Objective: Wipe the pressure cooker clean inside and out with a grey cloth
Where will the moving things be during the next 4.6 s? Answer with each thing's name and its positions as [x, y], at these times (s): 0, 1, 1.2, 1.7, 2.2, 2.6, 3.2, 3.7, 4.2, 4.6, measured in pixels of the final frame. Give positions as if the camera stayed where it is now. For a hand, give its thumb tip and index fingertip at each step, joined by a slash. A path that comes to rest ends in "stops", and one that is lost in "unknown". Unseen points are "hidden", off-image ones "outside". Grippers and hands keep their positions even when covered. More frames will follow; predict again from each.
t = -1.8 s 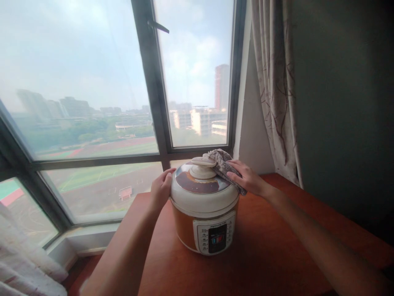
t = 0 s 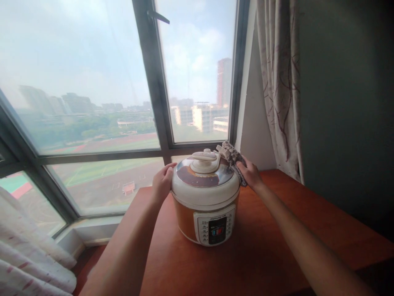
grey cloth: [233, 159] [204, 186] [204, 187] [223, 180] [227, 178] [208, 187] [220, 182] [234, 168] [223, 155] [222, 165]
right hand: [237, 162]/[233, 160] [190, 216]/[189, 188] [192, 209]/[191, 188] [225, 183]/[225, 168] [228, 183]/[224, 168] [182, 206]/[181, 183] [221, 178]/[217, 173] [231, 156]/[228, 154] [215, 148]/[218, 144] [221, 162]/[222, 160]

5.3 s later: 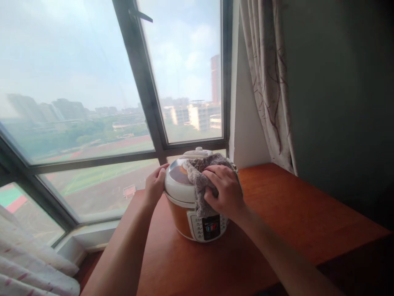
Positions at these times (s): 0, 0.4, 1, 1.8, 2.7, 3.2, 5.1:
grey cloth: [207, 179] [231, 163] [234, 176] [196, 177] [191, 184] [175, 169] hidden
left hand: [164, 169]/[169, 166] [165, 169]/[170, 166] [165, 170]/[170, 167] [166, 169]/[169, 166] [202, 197]/[192, 172] [176, 160]/[178, 157] unknown
right hand: [207, 188]/[201, 175] [229, 154]/[225, 154] [239, 175]/[238, 174] [159, 189]/[162, 175] [217, 163]/[213, 155] [216, 167]/[210, 161] [217, 168]/[209, 162]

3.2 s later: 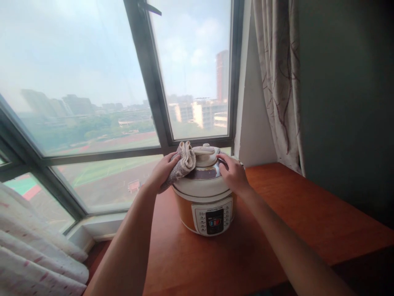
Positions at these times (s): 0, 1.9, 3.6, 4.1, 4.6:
grey cloth: [180, 164] hidden hidden [171, 169] [165, 173]

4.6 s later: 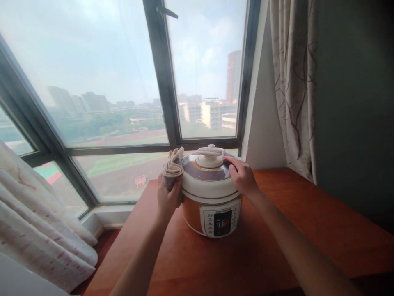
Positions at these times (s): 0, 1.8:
grey cloth: [174, 169] [176, 204]
left hand: [182, 178]/[176, 170] [179, 201]/[180, 195]

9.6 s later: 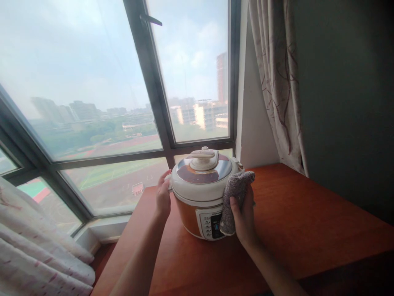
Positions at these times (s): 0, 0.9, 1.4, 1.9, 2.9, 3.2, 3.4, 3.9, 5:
grey cloth: [235, 197] [230, 168] [230, 164] [239, 165] [241, 169] [243, 170] [245, 170] [247, 188] [198, 173]
right hand: [232, 199]/[247, 182] [226, 150]/[222, 152] [223, 175]/[221, 160] [230, 155]/[231, 155] [238, 165]/[237, 163] unknown

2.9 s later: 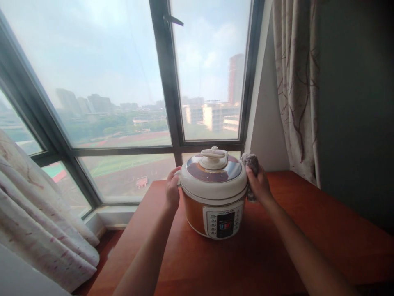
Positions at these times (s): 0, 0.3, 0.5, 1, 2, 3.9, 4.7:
grey cloth: [251, 171] [253, 172] [255, 173] [256, 191] [208, 170] [183, 170] [187, 176]
left hand: [179, 176]/[181, 169] [179, 175]/[181, 169] [179, 175]/[181, 169] [179, 176]/[181, 169] [178, 174]/[176, 167] [180, 180]/[182, 168] [194, 193]/[185, 167]

